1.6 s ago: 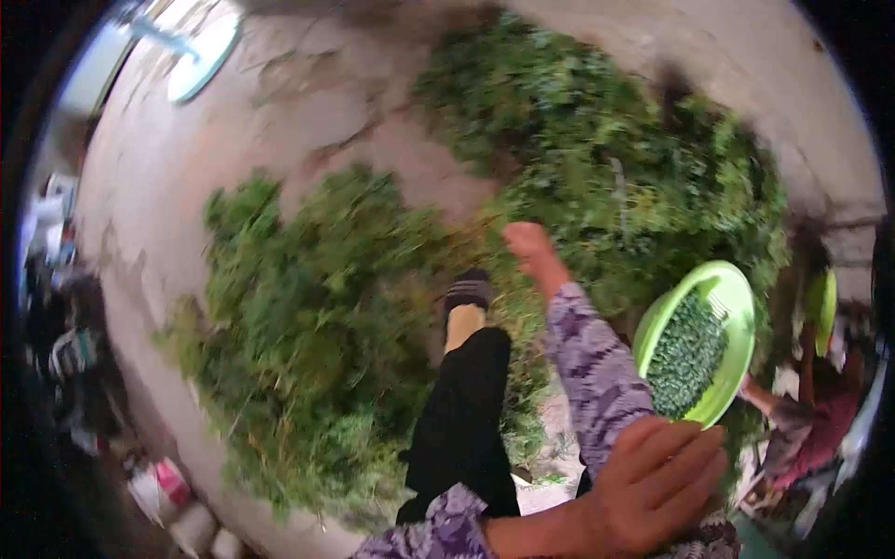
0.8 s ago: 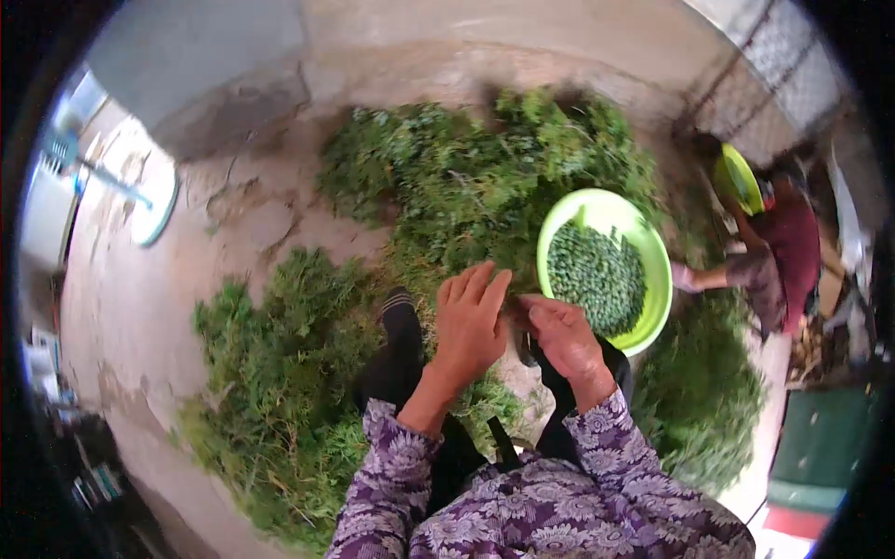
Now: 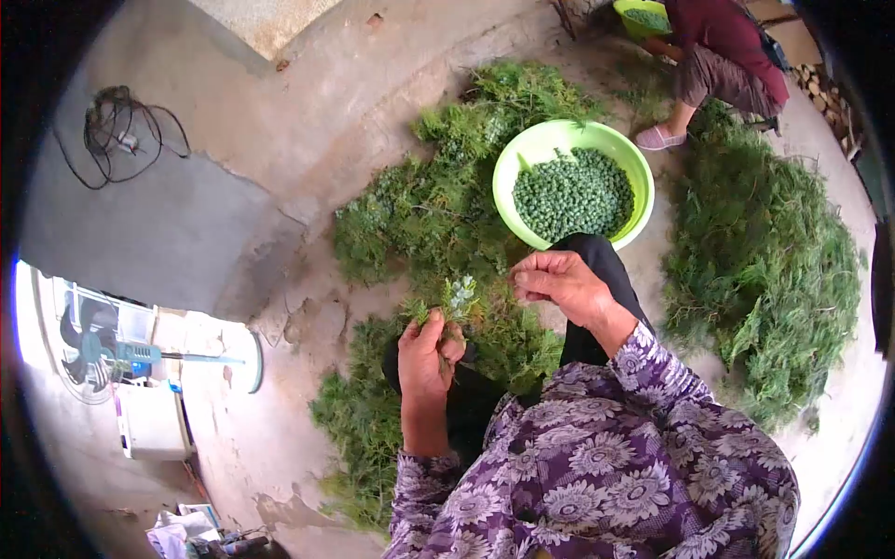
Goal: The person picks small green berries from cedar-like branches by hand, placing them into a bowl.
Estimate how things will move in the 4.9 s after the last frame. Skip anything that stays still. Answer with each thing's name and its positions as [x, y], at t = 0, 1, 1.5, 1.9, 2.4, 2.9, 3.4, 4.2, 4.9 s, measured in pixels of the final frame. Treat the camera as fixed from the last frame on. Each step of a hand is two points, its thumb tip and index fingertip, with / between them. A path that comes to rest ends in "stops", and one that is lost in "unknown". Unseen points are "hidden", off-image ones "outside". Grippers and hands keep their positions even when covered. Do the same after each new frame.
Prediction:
small cedar sprig with berries: [447, 303] [485, 307] [486, 308] [489, 309] [488, 317] [481, 314] [485, 304] [481, 299] [331, 314]
left hand: [436, 311]/[441, 315] [484, 317]/[484, 319] [488, 317]/[491, 320] [489, 317]/[492, 324] [491, 329]/[493, 335] [487, 320]/[487, 330] [498, 318]/[500, 326] [488, 313]/[493, 316] [342, 326]/[328, 313]
right hand: [522, 276]/[514, 279] [545, 275]/[537, 264] [519, 311]/[495, 294] [511, 319]/[491, 299] [517, 298]/[510, 286] [527, 300]/[524, 299] [510, 306]/[512, 316] [505, 317]/[508, 318] [581, 174]/[588, 150]

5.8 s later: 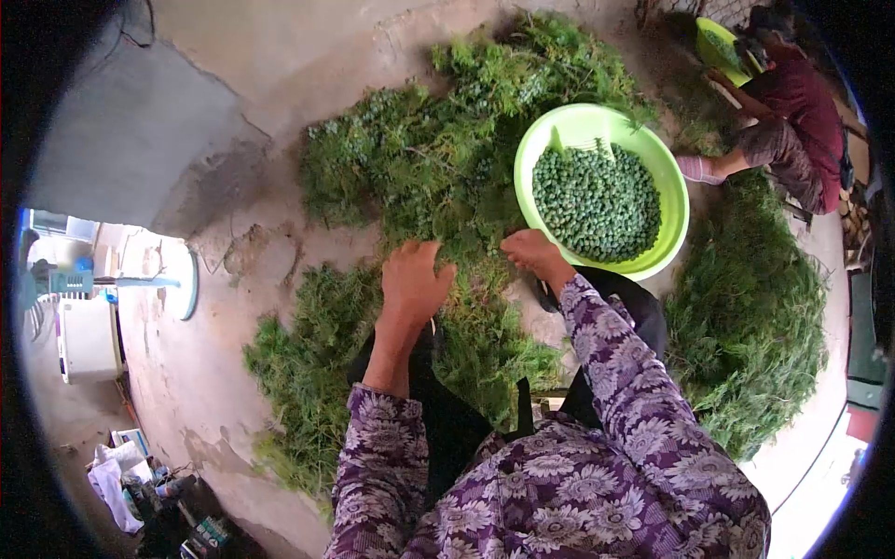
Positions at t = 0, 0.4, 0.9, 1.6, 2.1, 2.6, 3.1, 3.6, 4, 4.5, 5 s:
cedar sprig with long pale stem: hidden hidden [481, 219] [422, 218] [403, 201] [387, 189] [408, 177] [421, 177] [403, 182] [389, 191] [399, 187]
left hand: [449, 268]/[433, 247] [417, 239]/[403, 221] [398, 241]/[384, 218] [413, 202]/[420, 207] [399, 173]/[419, 178] [358, 174]/[373, 193] [409, 169]/[415, 176] [421, 185]/[418, 191] [404, 181]/[408, 189] [372, 177]/[378, 187] [387, 172]/[392, 185]
right hand: [501, 242]/[504, 252] [499, 231]/[502, 237] [485, 227]/[489, 227] [441, 205]/[432, 208] [424, 195]/[415, 192] [429, 181]/[409, 184] [435, 194]/[428, 183] [434, 197]/[434, 187] [447, 183]/[439, 177] [431, 179]/[418, 184] [432, 184]/[422, 186]

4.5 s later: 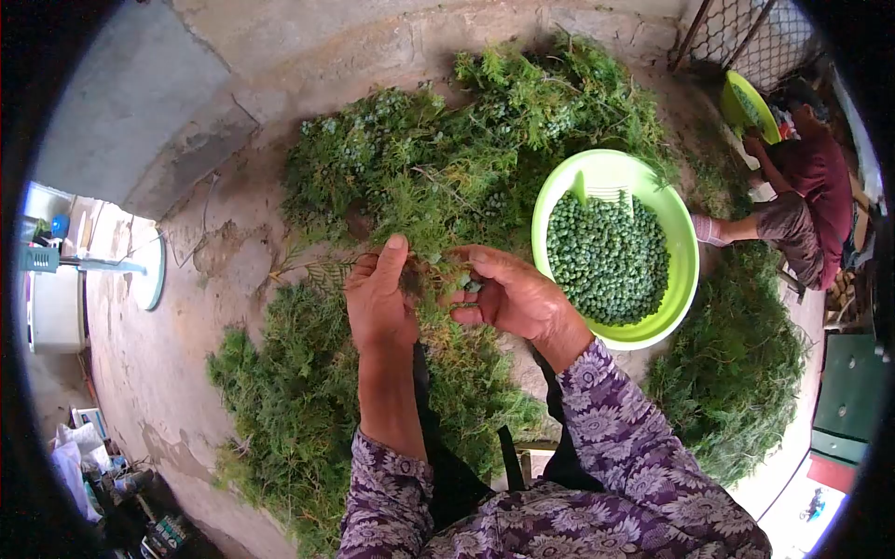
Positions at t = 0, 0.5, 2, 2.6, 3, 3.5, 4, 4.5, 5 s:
cedar sprig with long pale stem: [414, 260] [429, 257] [432, 254] [379, 257] hidden hidden hidden hidden hidden
left hand: [395, 238]/[398, 249] [417, 238]/[420, 253] [421, 235]/[425, 251] [353, 241]/[364, 245] [221, 330]/[253, 290] [261, 278]/[295, 255] [279, 267]/[312, 242] [291, 276]/[324, 252] [297, 266]/[328, 246]
right hand: [474, 255]/[451, 253] [474, 262]/[457, 257] [470, 272]/[470, 261] [494, 255]/[490, 250] [643, 227]/[660, 203] [495, 267]/[505, 251] [461, 269]/[476, 256] [462, 266]/[476, 255] [471, 254]/[477, 256]

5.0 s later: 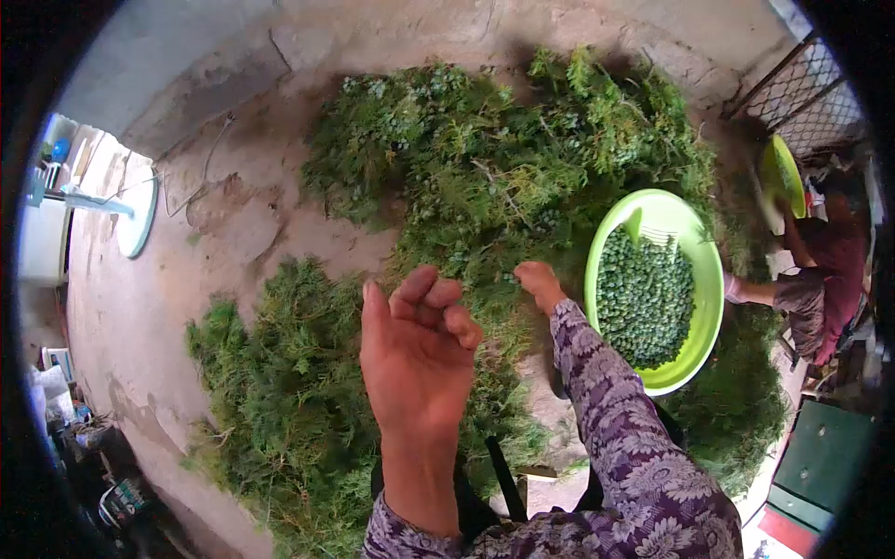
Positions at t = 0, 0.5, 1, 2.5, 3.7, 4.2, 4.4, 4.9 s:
short cedar sprig with berries: [503, 275] [563, 306] [553, 305] [613, 326] [634, 348] [620, 355] stops
left hand: [364, 289]/[425, 273] [502, 305]/[512, 296] [540, 301]/[527, 276] [603, 346]/[601, 354] [620, 354]/[618, 347] [622, 365]/[623, 362] [624, 370]/[629, 359] [636, 374]/[635, 369]
right hand: [515, 270]/[519, 273] [566, 351]/[572, 313] [556, 375]/[547, 345] [675, 291]/[671, 279] [660, 323]/[635, 306] [646, 333]/[631, 320] [636, 325]/[621, 318] [632, 312]/[624, 302]

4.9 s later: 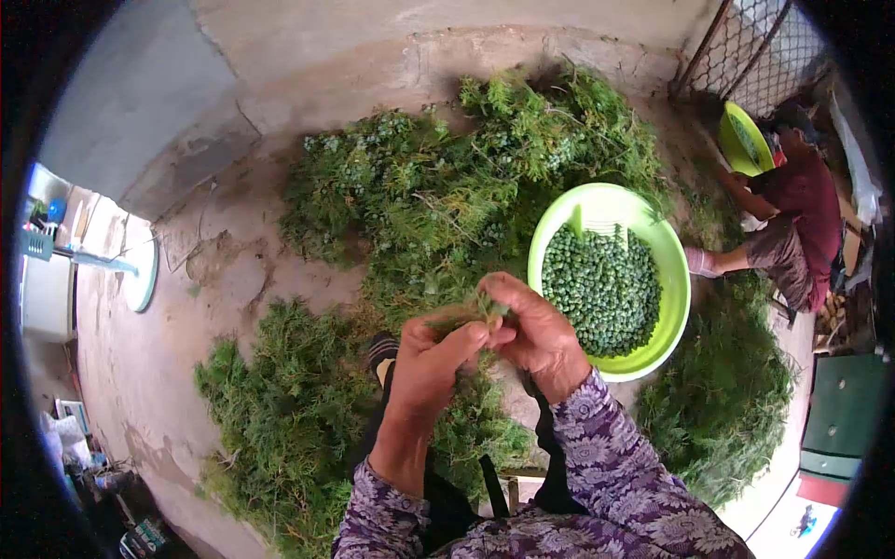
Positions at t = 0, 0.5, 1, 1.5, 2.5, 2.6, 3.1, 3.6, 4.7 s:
short cedar sprig with berries: [475, 312] [507, 318] [506, 319] [492, 328] hidden hidden hidden hidden hidden
leafy cedar sprig with berries: hidden hidden hidden hidden hidden hidden [421, 280] [445, 292] [422, 276]
left hand: [485, 327]/[492, 326] [502, 329]/[503, 332] [514, 349]/[512, 345] [500, 351]/[497, 343] [402, 330]/[376, 302] [424, 343]/[403, 314] [443, 370]/[426, 330] [439, 363]/[420, 333] [415, 299]/[425, 295]
right hand: [495, 282]/[493, 277] [543, 270]/[534, 273] [531, 287]/[517, 278] [500, 317]/[487, 302] [531, 258]/[535, 257] [491, 272]/[497, 272] [426, 274]/[439, 262] [465, 270]/[472, 261] [471, 304]/[473, 279]

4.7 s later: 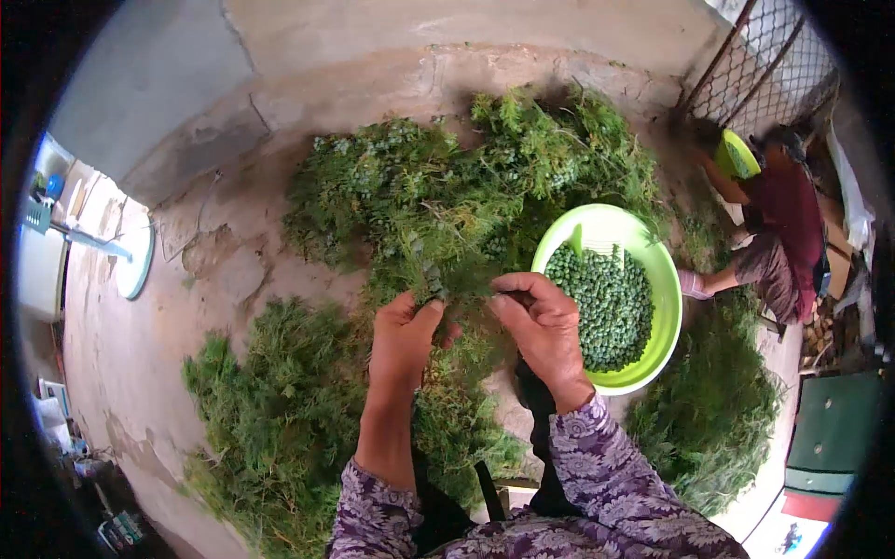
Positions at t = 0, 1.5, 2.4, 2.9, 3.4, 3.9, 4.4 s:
leafy cedar sprig with berries: [447, 279] [505, 307] [516, 308] [524, 312] [517, 315] [520, 323] [522, 328]
left hand: [438, 301]/[447, 298] [496, 330]/[494, 338] [505, 327]/[511, 328] [517, 340]/[521, 336] [512, 322]/[514, 316] [515, 331]/[521, 322] [520, 334]/[523, 326]
right hand: [494, 308]/[497, 285] [561, 277]/[553, 272] [540, 297]/[530, 289] [558, 291]/[545, 280] [518, 316]/[519, 307] [544, 281]/[537, 279] [534, 284]/[516, 276]

